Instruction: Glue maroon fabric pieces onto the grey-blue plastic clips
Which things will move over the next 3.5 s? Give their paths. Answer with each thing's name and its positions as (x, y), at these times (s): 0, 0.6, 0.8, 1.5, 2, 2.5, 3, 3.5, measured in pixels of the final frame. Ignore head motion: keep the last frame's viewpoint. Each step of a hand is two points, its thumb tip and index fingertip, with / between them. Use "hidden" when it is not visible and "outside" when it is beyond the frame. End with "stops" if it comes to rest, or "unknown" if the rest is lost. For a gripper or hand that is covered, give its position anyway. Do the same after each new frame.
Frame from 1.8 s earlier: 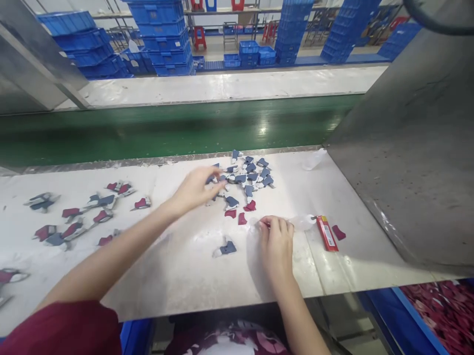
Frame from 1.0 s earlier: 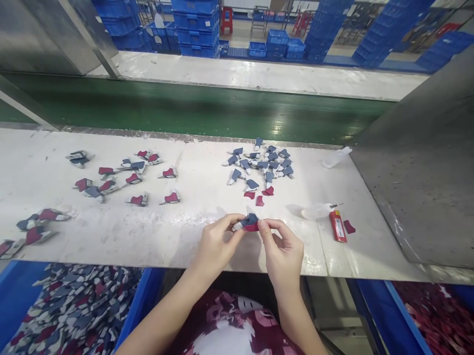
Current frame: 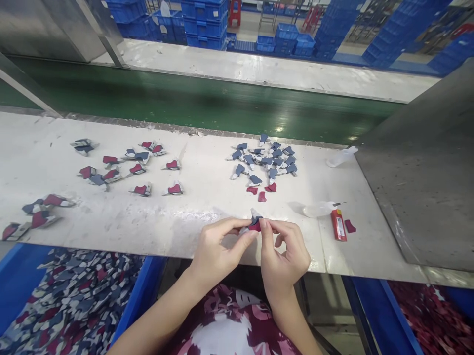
grey-blue plastic clip: (254, 221) (263, 226) (266, 228) (254, 225) (259, 226) (257, 224) (255, 224) (251, 222)
maroon fabric piece: (255, 228) (264, 232) (264, 234) (258, 225) (266, 227) (259, 226) stops
left hand: (255, 234)/(254, 224) (256, 236)/(262, 233) (257, 238)/(268, 236) (254, 233)/(259, 222) (246, 230)/(262, 224) (249, 228)/(257, 220) (252, 229)/(258, 222) (248, 225)/(253, 219)
right hand: (263, 223)/(263, 225) (269, 229)/(260, 220) (272, 229)/(263, 226) (269, 219)/(262, 232) (255, 226)/(255, 227) (250, 229)/(259, 226) (262, 229)/(260, 215) (249, 231)/(255, 209)

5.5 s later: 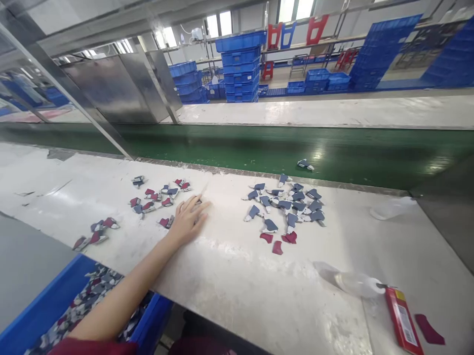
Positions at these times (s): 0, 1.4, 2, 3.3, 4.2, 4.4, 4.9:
grey-blue plastic clip: (305, 165) (279, 161) (253, 217) (241, 269) stops
clear glue bottle: (358, 285) (358, 285) (358, 285) (272, 301) (279, 309) (282, 314) (267, 303)
left hand: (205, 216)/(210, 205) (277, 163)/(284, 158) (248, 219)/(252, 214) (241, 273)/(240, 268) stops

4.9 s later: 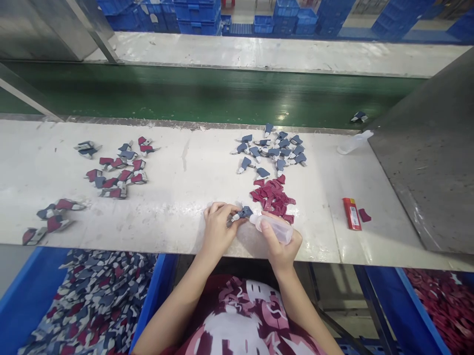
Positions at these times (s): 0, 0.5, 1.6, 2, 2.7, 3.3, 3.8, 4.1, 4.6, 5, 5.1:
grey-blue plastic clip: (243, 213) (243, 212) (238, 207) (245, 210) (258, 220) (260, 221) (260, 218) (259, 219) (258, 223) stops
clear glue bottle: (274, 228) (271, 226) (327, 199) stops
maroon fabric piece: hidden hidden (283, 225) (278, 222) (258, 226) (258, 228) (261, 226) (263, 225) (262, 229) stops
left hand: (243, 218)/(241, 213) (243, 217)/(241, 212) (234, 211)/(235, 203) (242, 215)/(243, 204) (248, 227)/(259, 214) (249, 229)/(260, 217) (252, 227)/(256, 216) (254, 227)/(255, 216) (255, 233)/(257, 218) stops
right hand: (262, 222)/(262, 215) (259, 221)/(259, 213) (277, 222)/(286, 220) (281, 220)/(282, 224) (266, 224)/(265, 226) (264, 224)/(265, 227) (266, 225)/(268, 225) (271, 225)/(264, 209) (269, 228)/(262, 214) stops

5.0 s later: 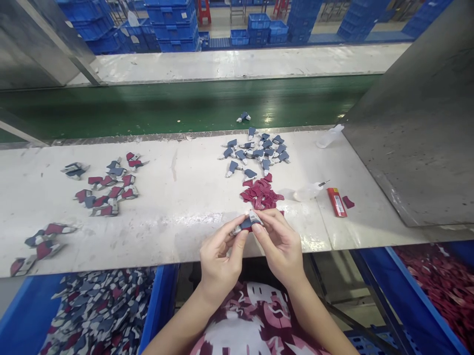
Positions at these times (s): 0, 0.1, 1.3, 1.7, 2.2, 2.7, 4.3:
grey-blue plastic clip: (247, 223) (247, 223) (245, 223) (246, 222) (245, 221) (247, 220) (192, 219)
grey-blue plastic clip: (244, 117) (244, 117) (244, 117) (244, 117) (244, 117) (244, 117) (237, 218)
maroon fabric piece: (250, 230) (250, 230) (247, 228) (250, 225) (245, 218) hidden (192, 219)
left hand: (245, 233)/(245, 217) (245, 233)/(245, 218) (242, 232)/(243, 221) (244, 230)/(244, 219) (240, 221)/(241, 213) (226, 184)/(229, 186) (238, 222)/(241, 217)
right hand: (256, 226)/(250, 211) (256, 226)/(250, 211) (248, 225)/(243, 213) (246, 223)/(245, 214) (238, 231)/(241, 207) (244, 220)/(242, 216) unknown

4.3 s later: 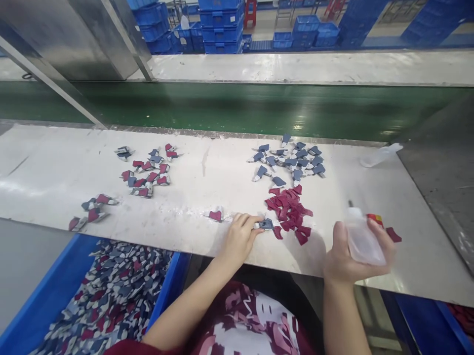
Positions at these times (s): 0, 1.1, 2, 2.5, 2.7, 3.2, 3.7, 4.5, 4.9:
grey-blue plastic clip: (264, 224) (264, 215) (263, 217) (262, 216) (261, 216) (265, 214) (269, 214) (299, 236) (301, 240)
clear glue bottle: hidden (295, 231) (300, 237) (290, 233) (288, 232) (337, 219) (347, 220) stops
maroon fabric piece: hidden hidden hidden hidden hidden (278, 230) (278, 230) (307, 252) (277, 238)
left hand: (260, 227)/(263, 223) (255, 223)/(260, 219) (257, 224)/(259, 219) (257, 224)/(258, 219) (257, 224)/(258, 219) (256, 221)/(256, 217) (255, 219)/(253, 213) (274, 235)/(272, 222) (270, 238)/(270, 224)

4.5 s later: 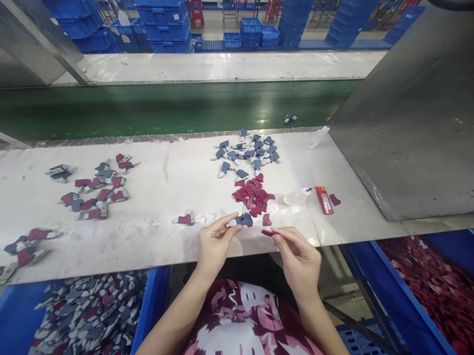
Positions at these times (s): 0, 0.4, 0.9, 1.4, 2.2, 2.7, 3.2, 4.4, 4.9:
maroon fabric piece: (268, 233) (242, 227) (240, 226) (238, 227) (247, 231) hidden hidden (241, 222) (238, 212)
left hand: (241, 225)/(238, 214) (236, 229)/(235, 216) (238, 234)/(235, 218) (239, 230)/(234, 218) (244, 233)/(242, 220) (246, 233)/(243, 221) (243, 231)/(241, 219) (237, 224)/(241, 220) (227, 204)/(233, 192)
right hand: (277, 237)/(272, 232) (249, 227)/(249, 223) (248, 227)/(246, 223) (246, 228)/(243, 227) (253, 224)/(242, 221) (252, 227)/(241, 220) (250, 225)/(239, 218) (238, 231)/(239, 221) (238, 218)/(240, 213)

